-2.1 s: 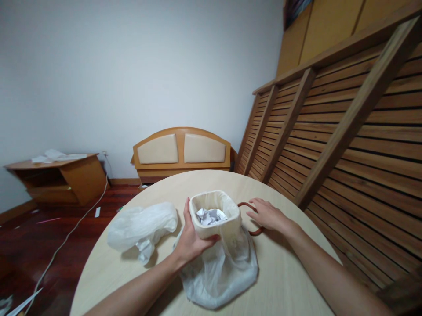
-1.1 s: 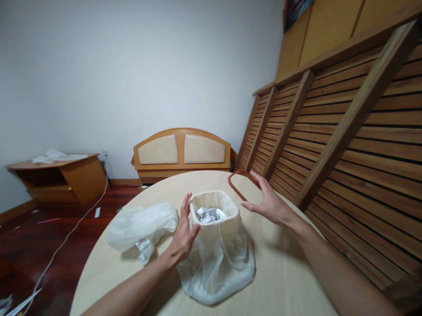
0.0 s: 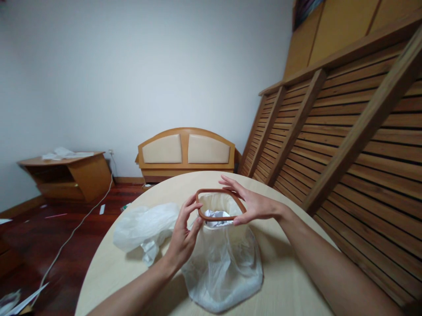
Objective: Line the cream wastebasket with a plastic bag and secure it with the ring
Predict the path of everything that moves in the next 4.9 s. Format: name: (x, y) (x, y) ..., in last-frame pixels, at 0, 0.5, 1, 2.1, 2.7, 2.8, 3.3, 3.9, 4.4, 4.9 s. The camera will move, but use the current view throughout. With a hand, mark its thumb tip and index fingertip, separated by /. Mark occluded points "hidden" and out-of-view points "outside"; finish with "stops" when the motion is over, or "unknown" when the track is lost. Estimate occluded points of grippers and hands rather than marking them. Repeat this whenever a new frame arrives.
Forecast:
brown plastic ring: (221, 205) (223, 210) (224, 211) (221, 209) (221, 209) (221, 209) (222, 211) (223, 210) (225, 202) (189, 158)
cream wastebasket: (220, 237) (220, 237) (220, 237) (220, 237) (220, 237) (220, 237) (221, 237) (221, 236) (224, 228) (196, 178)
translucent white plastic liner bag: (222, 262) (222, 262) (222, 262) (222, 262) (222, 262) (222, 262) (221, 261) (221, 259) (225, 249) (199, 186)
left hand: (201, 217)/(202, 205) (206, 227)/(209, 216) (207, 227)/(209, 217) (206, 226)/(202, 202) (207, 225)/(206, 204) (207, 225)/(206, 205) (208, 218)/(206, 208) (196, 219)/(202, 201) (219, 223)/(210, 209) (189, 168)/(181, 164)
right hand: (233, 228)/(221, 176) (239, 231)/(223, 185) (232, 221)/(221, 191) (227, 234)/(212, 195) (229, 233)/(211, 193) (228, 233)/(211, 192) (229, 236)/(214, 190) (237, 219)/(221, 192) (242, 226)/(237, 191) (245, 223)/(244, 208)

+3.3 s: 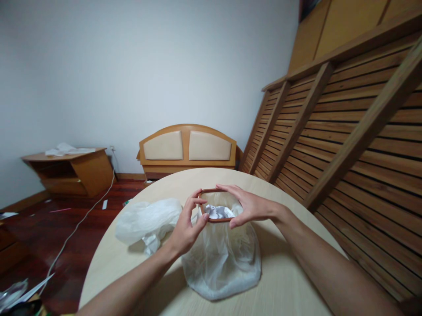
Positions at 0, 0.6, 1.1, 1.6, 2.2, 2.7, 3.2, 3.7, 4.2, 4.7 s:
brown plastic ring: (222, 205) (223, 204) (225, 197) (190, 154) (165, 167) stops
cream wastebasket: (222, 232) (222, 231) (225, 223) (197, 174) (171, 184) (168, 183) stops
translucent white plastic liner bag: (222, 255) (221, 253) (225, 243) (200, 182) (178, 186) (172, 185) stops
left hand: (208, 213)/(206, 203) (197, 213)/(203, 196) (219, 218)/(210, 205) (190, 164)/(182, 160) (177, 177)/(164, 168) (210, 218)/(204, 207) (208, 206)/(206, 202) (219, 219)/(218, 209) stops
right hand: (230, 230)/(215, 186) (237, 214)/(222, 187) (243, 221)/(238, 187) (245, 219)/(244, 204) (240, 219)/(240, 207) (233, 218)/(238, 205) (227, 215)/(234, 202) (226, 219)/(227, 206) unknown

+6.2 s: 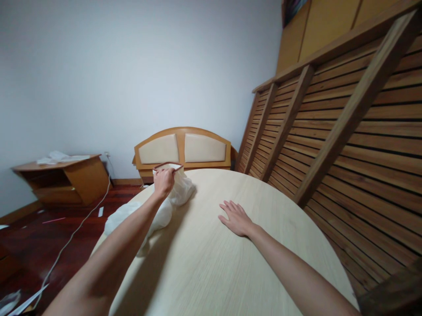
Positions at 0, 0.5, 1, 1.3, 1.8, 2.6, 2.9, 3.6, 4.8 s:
brown plastic ring: (167, 168) (205, 173) (219, 186) (218, 194) stops
cream wastebasket: (174, 185) (210, 197) (217, 218) (218, 226) stops
translucent white plastic liner bag: (179, 189) (213, 203) (217, 229) (218, 238) stops
left hand: (174, 172)/(175, 172) (201, 182)/(204, 179) (209, 194)/(212, 194) (204, 208)/(207, 207) (226, 210)/(226, 208) (224, 209)/(227, 211) (225, 208)/(227, 209) (226, 207)/(228, 208) (222, 213)/(219, 217)
right hand: (219, 216)/(220, 205) (234, 201)/(233, 208) (236, 198)/(237, 185) (232, 208)/(232, 185) (229, 213)/(228, 185) (224, 212)/(227, 192) (225, 210)/(228, 205) (225, 209)/(231, 208) (230, 209)/(227, 208)

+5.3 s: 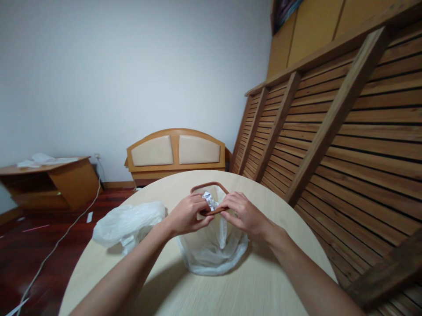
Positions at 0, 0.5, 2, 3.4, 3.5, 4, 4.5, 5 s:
brown plastic ring: (211, 197) (213, 197) (209, 189) (245, 189) (246, 191) (250, 194) stops
right hand: (221, 213)/(216, 211) (220, 214)/(219, 213) (229, 203)/(225, 200) (252, 193)/(251, 193) (253, 195)/(251, 196) (257, 202)/(253, 201) (245, 203)/(247, 194) (248, 204)/(250, 197)

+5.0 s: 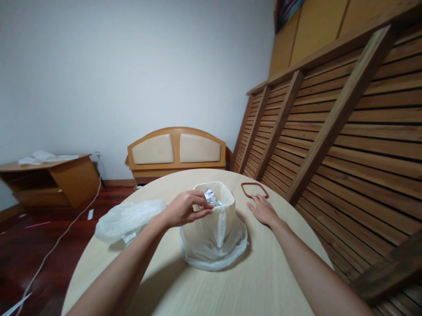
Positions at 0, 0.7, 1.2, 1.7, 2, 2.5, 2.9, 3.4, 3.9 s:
cream wastebasket: (214, 223) (205, 203) (206, 203) (207, 199) (207, 199) (207, 199) (207, 199) (210, 200) (210, 216)
translucent white plastic liner bag: (214, 237) (205, 214) (206, 212) (213, 209) (213, 210) (214, 209) (210, 207) (214, 204) (215, 207)
left hand: (213, 212)/(213, 212) (201, 192)/(200, 192) (201, 193)/(203, 192) (216, 218)/(213, 212) (207, 216)/(205, 215) (195, 212)/(195, 212) (184, 200)/(183, 205) (195, 191)/(197, 180) (199, 197)/(202, 196)
right hand: (248, 202)/(251, 195) (227, 235)/(224, 231) (222, 215)/(222, 216) (226, 201)/(226, 203) (228, 200)/(228, 202) (234, 193)/(234, 197) (232, 195)/(233, 198) (234, 191)/(233, 190) (240, 187)/(239, 187)

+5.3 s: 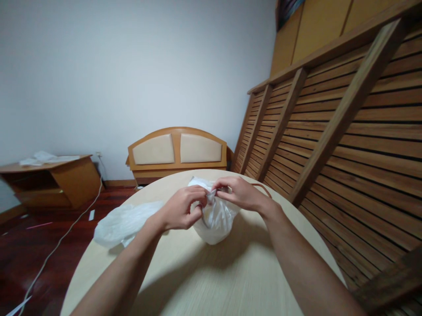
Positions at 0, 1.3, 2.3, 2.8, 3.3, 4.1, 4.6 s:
left hand: (203, 209)/(203, 213) (199, 210)/(213, 205) (197, 207)/(209, 204) (200, 197)/(207, 195) (198, 197)/(202, 191) (198, 186)/(195, 183) (204, 186)/(208, 178)
right hand: (216, 194)/(210, 193) (219, 210)/(205, 193) (216, 176)/(214, 177) (222, 180)/(219, 181) (234, 176)/(230, 177) (242, 172)/(243, 173) (211, 192)/(210, 176)

